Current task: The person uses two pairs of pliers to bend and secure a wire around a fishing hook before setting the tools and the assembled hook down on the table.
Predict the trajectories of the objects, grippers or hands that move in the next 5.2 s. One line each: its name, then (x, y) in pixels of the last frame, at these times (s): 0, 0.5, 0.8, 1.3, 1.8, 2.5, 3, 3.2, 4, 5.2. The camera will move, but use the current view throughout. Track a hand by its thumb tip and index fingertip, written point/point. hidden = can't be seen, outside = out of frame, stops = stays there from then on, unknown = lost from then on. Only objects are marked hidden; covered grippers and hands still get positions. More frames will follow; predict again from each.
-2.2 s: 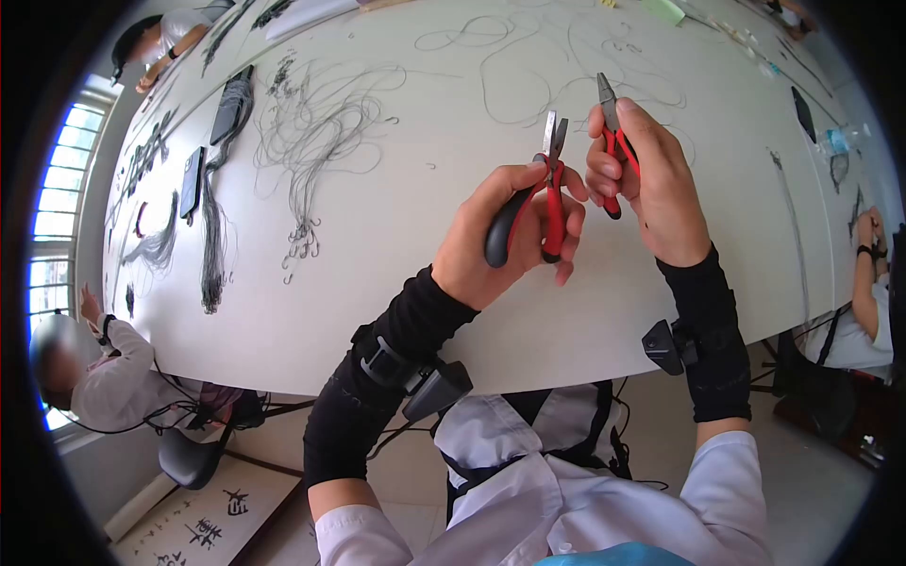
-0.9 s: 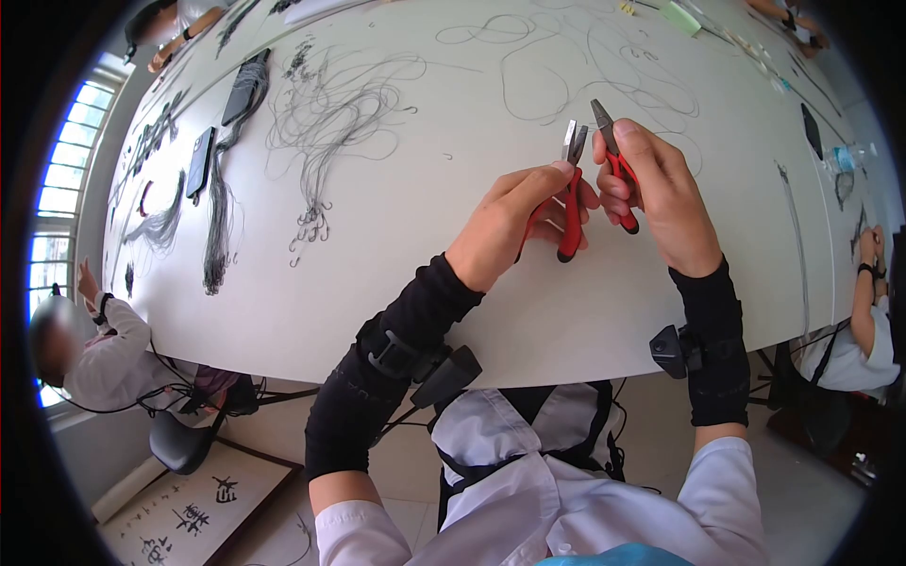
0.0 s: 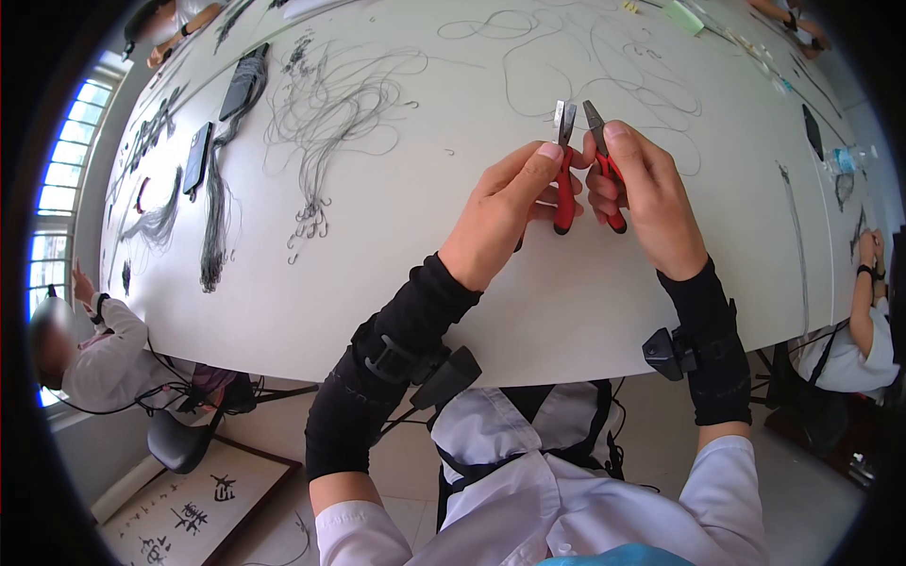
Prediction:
red and black pliers: (559, 164) (556, 170) (554, 174) (553, 170) (551, 165) (551, 160) (551, 164) (550, 167) (501, 169) (512, 193)
red and black pliers: (604, 161) (599, 164) (597, 164) (590, 165) (588, 170) (594, 170) (598, 169) (600, 171) (637, 146) (610, 158)
fishing hook with thin wire leader: (585, 99) (578, 104) (577, 106) (575, 106) (571, 105) (571, 105) (571, 105) (573, 105) (622, 80) (570, 161)
left hand: (551, 146)/(579, 166) (552, 154)/(570, 179) (554, 152)/(564, 191) (555, 146)/(560, 201) (550, 142)/(560, 201) (547, 143)/(566, 197) (542, 140)/(556, 200) (542, 140)/(556, 203) (510, 182)/(499, 162) (547, 164)/(547, 155)
right hand: (613, 124)/(594, 168) (606, 128)/(587, 170) (606, 127)/(587, 169) (604, 128)/(579, 170) (603, 126)/(573, 174) (603, 127)/(572, 177) (608, 125)/(573, 175) (606, 124)/(581, 171) (648, 106)/(615, 145) (587, 151)/(583, 177)

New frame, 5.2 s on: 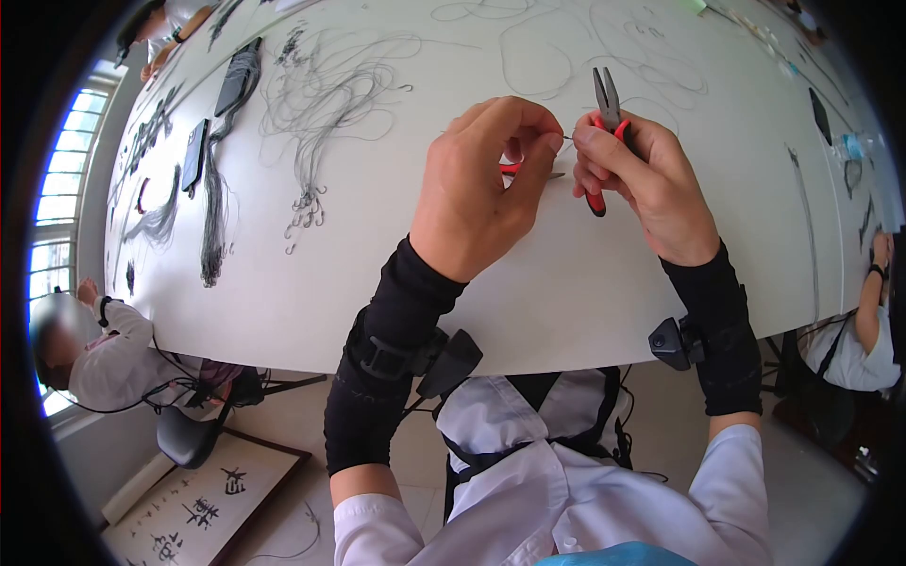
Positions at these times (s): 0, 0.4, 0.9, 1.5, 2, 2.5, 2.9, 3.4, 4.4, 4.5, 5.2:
red and black pliers: (612, 133) (625, 125) (608, 135) (616, 130) (682, 120) (876, 302) hidden hidden (761, 120) (727, 118) (551, 156)
fishing hook with thin wire leader: (569, 137) (582, 127) (569, 143) (570, 145) (638, 118) (868, 304) hidden hidden hidden hidden hidden
left hand: (544, 141)/(544, 131) (524, 121)/(525, 94) (551, 149)/(546, 137) (545, 144)/(546, 132) (528, 129)/(526, 124) (569, 161)/(561, 156) (603, 252)/(605, 246) (600, 271)/(608, 269) (584, 231)/(581, 224) (565, 227)/(563, 218) (285, 247)/(280, 246)
right hand: (585, 126)/(583, 155) (598, 121)/(598, 149) (585, 135)/(586, 164) (585, 133)/(579, 152) (656, 113)/(646, 126) (883, 287)/(878, 288) unknown

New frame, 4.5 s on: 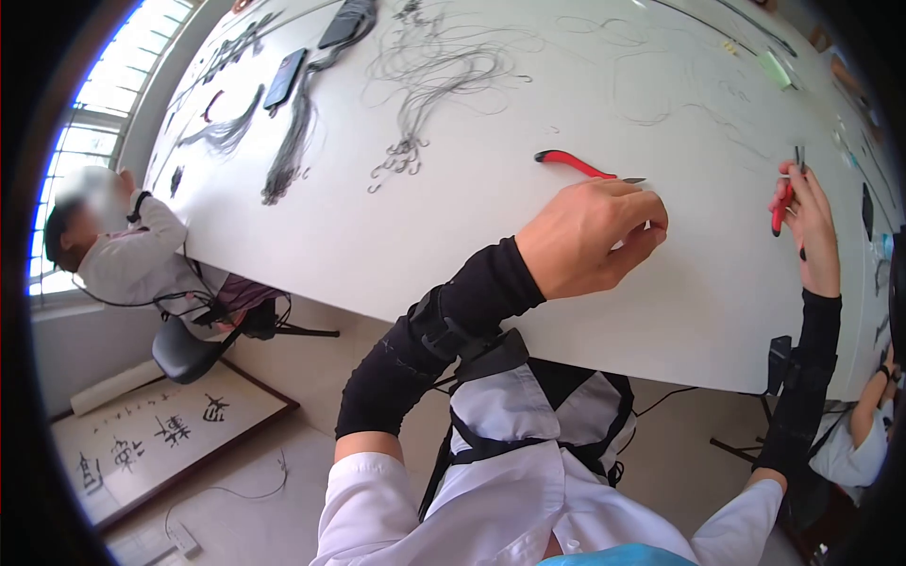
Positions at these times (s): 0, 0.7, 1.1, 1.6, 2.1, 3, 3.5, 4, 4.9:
red and black pliers: (790, 188) (651, 176) (663, 176) (685, 168) stops
fishing hook with thin wire leader: hidden (376, 170) (564, 135) (653, 149) (651, 157) stops
left hand: (649, 238)/(650, 230) (370, 185)/(364, 183) (550, 137)/(559, 148) (641, 150)/(643, 157) (633, 160)/(631, 155) (638, 165)/(636, 156) (628, 166)/(625, 156) (628, 166)/(635, 158) (638, 163)/(637, 163)
right hand: (790, 168)/(778, 176) (628, 172)/(631, 177) (641, 174)/(629, 178) (665, 161)/(651, 172) (663, 162)/(653, 172) (666, 157)/(665, 166) (664, 160)/(661, 168) (661, 160)/(657, 171) (668, 160)/(667, 164)

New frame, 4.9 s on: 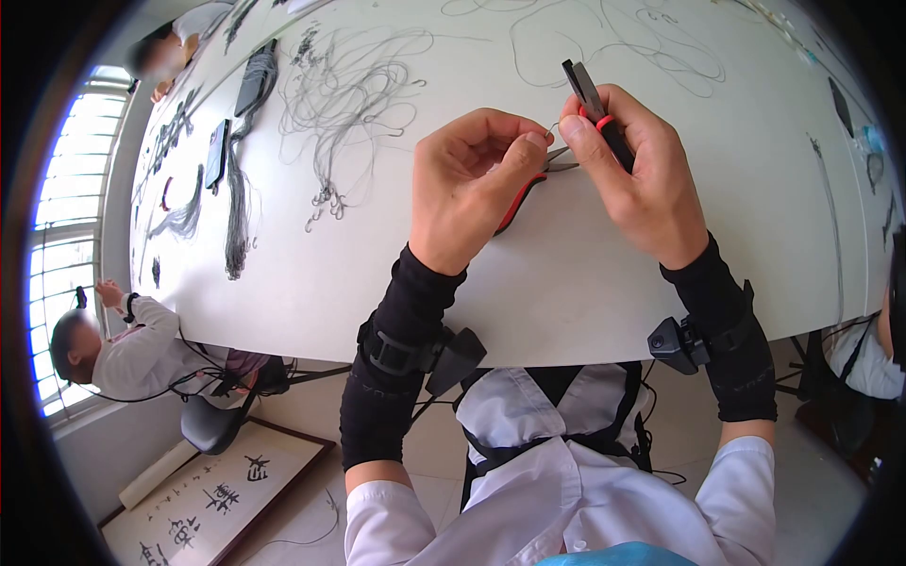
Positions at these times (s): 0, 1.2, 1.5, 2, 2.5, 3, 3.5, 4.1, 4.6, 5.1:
red and black pliers: (597, 117) (592, 122) (599, 118) (596, 123) (592, 125) (585, 129) (587, 127) (592, 128) (585, 129) (580, 136)
left hand: (537, 139)/(541, 137) (536, 146)/(530, 133) (540, 139)/(545, 143) (532, 130)/(531, 135) (542, 137)/(544, 135) (539, 133)/(544, 124) (533, 128)/(535, 119) (531, 126)/(525, 115) (531, 124)/(534, 116) (537, 135)/(538, 128)
right hand: (568, 124)/(576, 126) (563, 128)/(571, 130) (567, 121)/(574, 123) (560, 131)/(560, 133) (559, 129)/(561, 136) (560, 129)/(554, 143) (553, 136)/(553, 136) (558, 137)/(568, 133) (560, 134)/(560, 148) (556, 139)/(554, 158)

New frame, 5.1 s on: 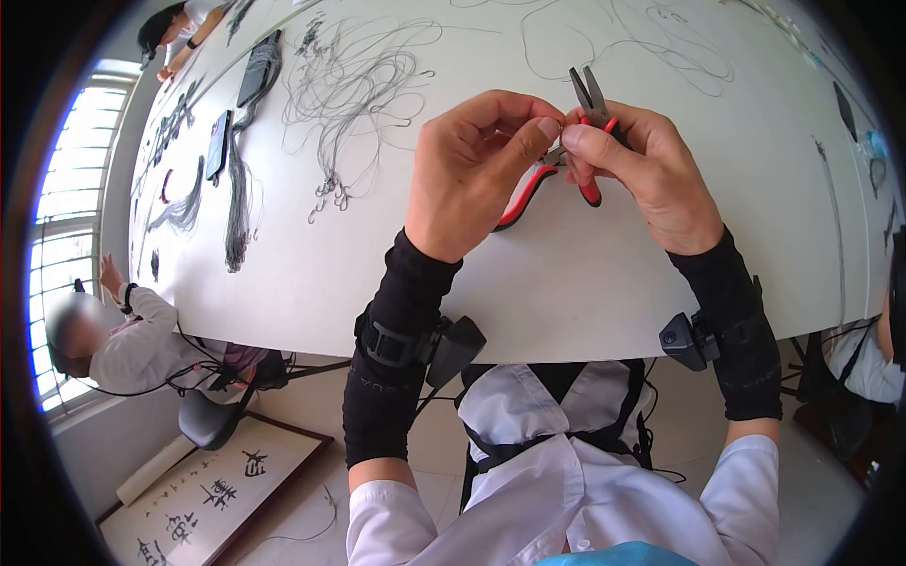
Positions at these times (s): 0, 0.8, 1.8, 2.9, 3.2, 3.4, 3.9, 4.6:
red and black pliers: (596, 129) (599, 134) (579, 143) (615, 124) (606, 126) (605, 127) (607, 125) (588, 142)
fishing hook with thin wire leader: (561, 130) (547, 115) (539, 107) (563, 127) (571, 134) (562, 125) (571, 136) (548, 113)
left hand: (552, 127)/(553, 120) (534, 105)/(540, 101) (526, 107)/(528, 94) (551, 116)/(556, 112) (566, 121)/(570, 116) (550, 114)/(555, 108) (564, 123)/(569, 117) (534, 107)/(540, 100)
right hand: (572, 131)/(568, 150) (608, 104)/(567, 133) (576, 121)/(572, 164) (576, 130)/(569, 136) (576, 125)/(576, 155) (579, 121)/(576, 153) (578, 124)/(572, 153) (587, 121)/(578, 162)

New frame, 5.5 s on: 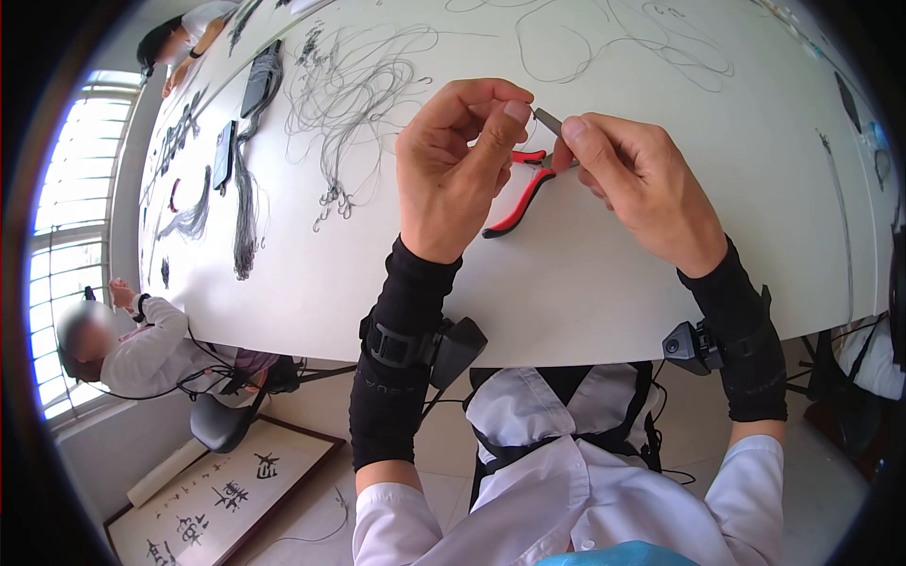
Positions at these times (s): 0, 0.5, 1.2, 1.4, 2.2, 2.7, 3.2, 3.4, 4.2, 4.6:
red and black pliers: (580, 146) (584, 147) (579, 151) (578, 152) (579, 155) (606, 126) (604, 125) (600, 129) (580, 166) (581, 169)
fishing hook with thin wire leader: (534, 116) (544, 89) (540, 97) (542, 104) (546, 109) (555, 119) (567, 128) (563, 119) (551, 127) (552, 128)
left hand: (522, 108)/(525, 100) (516, 108)/(514, 98) (536, 119)/(528, 112) (535, 126)/(529, 116) (537, 132)/(531, 123) (546, 138)/(543, 139) (555, 139)/(551, 136) (549, 139)/(545, 133) (549, 138)/(537, 135) (550, 143)/(542, 142)
right hand: (569, 128)/(576, 167) (580, 109)/(571, 174) (574, 119)/(563, 165) (572, 118)/(564, 167) (575, 122)/(565, 172) (565, 131)/(559, 130) (571, 132)/(576, 143) (572, 131)/(574, 150) (583, 140)/(571, 178) (585, 155)/(573, 177)

